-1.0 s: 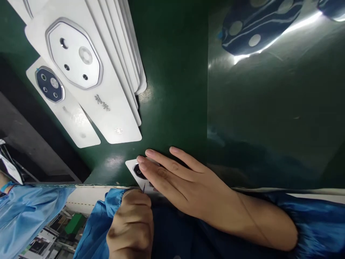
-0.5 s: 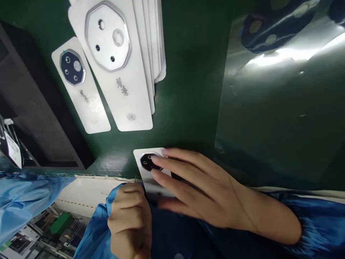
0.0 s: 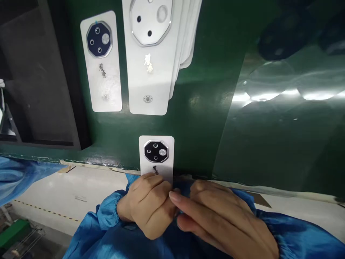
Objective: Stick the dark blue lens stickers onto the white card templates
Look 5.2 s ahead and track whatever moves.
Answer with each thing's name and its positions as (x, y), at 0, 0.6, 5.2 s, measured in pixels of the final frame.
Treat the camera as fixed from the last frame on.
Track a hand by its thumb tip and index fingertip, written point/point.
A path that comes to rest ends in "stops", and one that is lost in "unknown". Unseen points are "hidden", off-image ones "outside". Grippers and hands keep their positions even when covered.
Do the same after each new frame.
left hand: (174, 200)/(172, 200) (157, 173)/(155, 163) unknown
right hand: (181, 216)/(168, 196) (225, 190)/(216, 175) unknown

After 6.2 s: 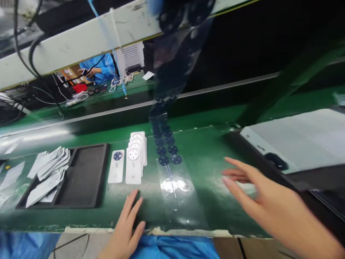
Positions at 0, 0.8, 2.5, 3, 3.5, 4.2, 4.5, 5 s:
purple tweezers: (171, 180) (173, 186) hidden hidden hidden hidden hidden hidden
clear film strip of lens stickers: (166, 144) (159, 139) (154, 138) (154, 138) (154, 138) (161, 146) (164, 147) (164, 145)
left hand: (140, 218)/(143, 198) (172, 190)/(173, 186) (10, 185)/(3, 186) (31, 176)/(25, 174) (116, 194)/(118, 195) (168, 192)/(164, 173) (169, 193)/(162, 173) (166, 199)/(154, 170)
right hand: (211, 182)/(209, 166) (165, 160)/(160, 152) unknown

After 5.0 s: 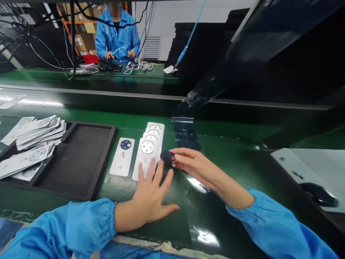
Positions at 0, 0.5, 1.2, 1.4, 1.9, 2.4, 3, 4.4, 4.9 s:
clear film strip of lens stickers: (187, 140) (187, 140) (187, 140) (187, 140) (187, 140) (187, 140) (187, 140) (187, 140) (185, 150)
white card template: (145, 158) (156, 174) (157, 181) (158, 182) (158, 181) (158, 182) (159, 182) (127, 162) (127, 162)
dark blue lens sticker: (167, 158) (155, 156) (158, 171) (158, 171) (159, 172) (159, 172) (159, 173) (129, 149) (129, 149)
left hand: (181, 208)/(171, 169) (171, 207)/(165, 183) (165, 201)/(165, 194) (167, 202)/(165, 194) (168, 200)/(166, 192) (168, 200)/(166, 192) (167, 202)/(164, 196) (181, 231)/(183, 206) (182, 229)/(191, 201)
right hand: (174, 155)/(170, 151) (155, 152)/(155, 145) (158, 166)/(158, 164) (157, 164)/(158, 164) (157, 164)/(159, 164) (157, 164)/(159, 166) (158, 165)/(163, 170) (167, 142)/(165, 132) (186, 177)/(184, 173)

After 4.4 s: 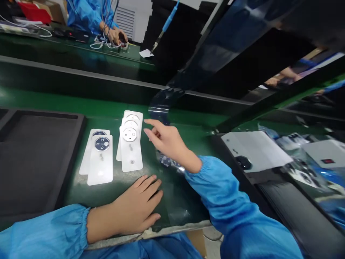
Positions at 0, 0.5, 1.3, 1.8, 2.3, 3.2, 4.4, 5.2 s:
clear film strip of lens stickers: (161, 121) (163, 139) stops
white card template: (131, 148) (131, 148) (131, 148) (131, 148) (141, 172) (151, 202) (152, 205) (154, 206)
dark blue lens sticker: hidden hidden hidden (163, 160) (168, 157) (144, 185) (146, 188) (146, 187)
left hand: (162, 218)/(163, 194) (162, 214)/(169, 187) (165, 218)/(167, 191) (165, 220)/(168, 190) (157, 211)/(155, 191) (161, 239)/(166, 224) (161, 232)/(165, 225) (161, 234)/(166, 227)
right hand: (146, 133)/(143, 123) (165, 165)/(163, 162) (168, 172)/(164, 163) (170, 183)/(182, 181) (175, 154)/(174, 154) (146, 179)/(148, 179) (146, 184)/(148, 181) (146, 184)/(148, 182)

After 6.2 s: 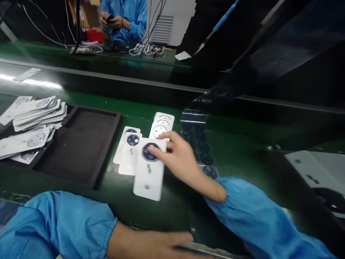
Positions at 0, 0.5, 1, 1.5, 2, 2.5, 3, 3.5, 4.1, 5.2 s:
clear film strip of lens stickers: (197, 140) (202, 156) (197, 158) (208, 159) (215, 166) (201, 151) stops
white card template: (150, 168) (127, 163) stops
dark blue lens sticker: (151, 151) (130, 148) stops
white card template: (158, 136) (158, 136) (158, 136) (158, 136) (158, 136) (170, 200) (170, 201) (169, 200) (170, 201) (171, 203)
dark blue lens sticker: hidden hidden hidden hidden (223, 167) (199, 177) (166, 184) stops
left hand: outside outside/(202, 241) (189, 252)/(201, 224) (187, 240)/(205, 222) (179, 194)/(181, 173) (178, 258)/(188, 233) (178, 236)/(180, 223) stops
right hand: (148, 149)/(156, 143) (209, 150)/(203, 150) (194, 189)/(193, 182) (235, 199)/(236, 203) (253, 187)/(241, 172) (212, 180)/(211, 175) (167, 178)/(168, 177) stops

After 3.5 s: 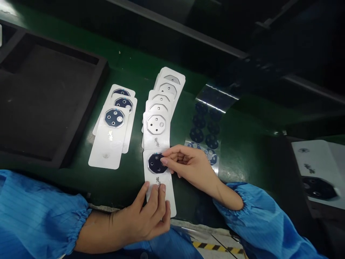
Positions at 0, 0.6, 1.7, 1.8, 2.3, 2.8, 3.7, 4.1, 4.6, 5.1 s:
clear film strip of lens stickers: (206, 129) (206, 129) (206, 129) (206, 129) (206, 129) (206, 129) (206, 129) (206, 129) (206, 129) (203, 140)
white card template: (159, 181) (159, 182) (159, 181) (159, 182) (160, 181) (159, 182) (161, 173) (114, 137) stops
dark blue lens sticker: (157, 163) (158, 164) (158, 164) (158, 164) (158, 164) (157, 163) (158, 152) (116, 117) stops
white card template: (156, 137) (156, 137) (156, 137) (156, 137) (156, 137) (156, 137) (156, 137) (156, 137) (154, 176) (153, 173)
left hand: (164, 214)/(167, 204) (163, 214)/(167, 204) (163, 213)/(167, 204) (163, 214)/(167, 204) (162, 214)/(168, 204) (162, 214)/(168, 203) (159, 234)/(184, 252) (164, 242)/(180, 216) (170, 212)/(175, 190) (164, 226)/(184, 207)
right hand: (161, 160)/(162, 158) (160, 163)/(162, 158) (160, 161)/(162, 157) (160, 161)/(161, 157) (160, 161)/(161, 157) (158, 159)/(164, 150) (146, 146)/(153, 137) (166, 104)/(169, 82) (208, 215)/(215, 187) (203, 220)/(201, 199)

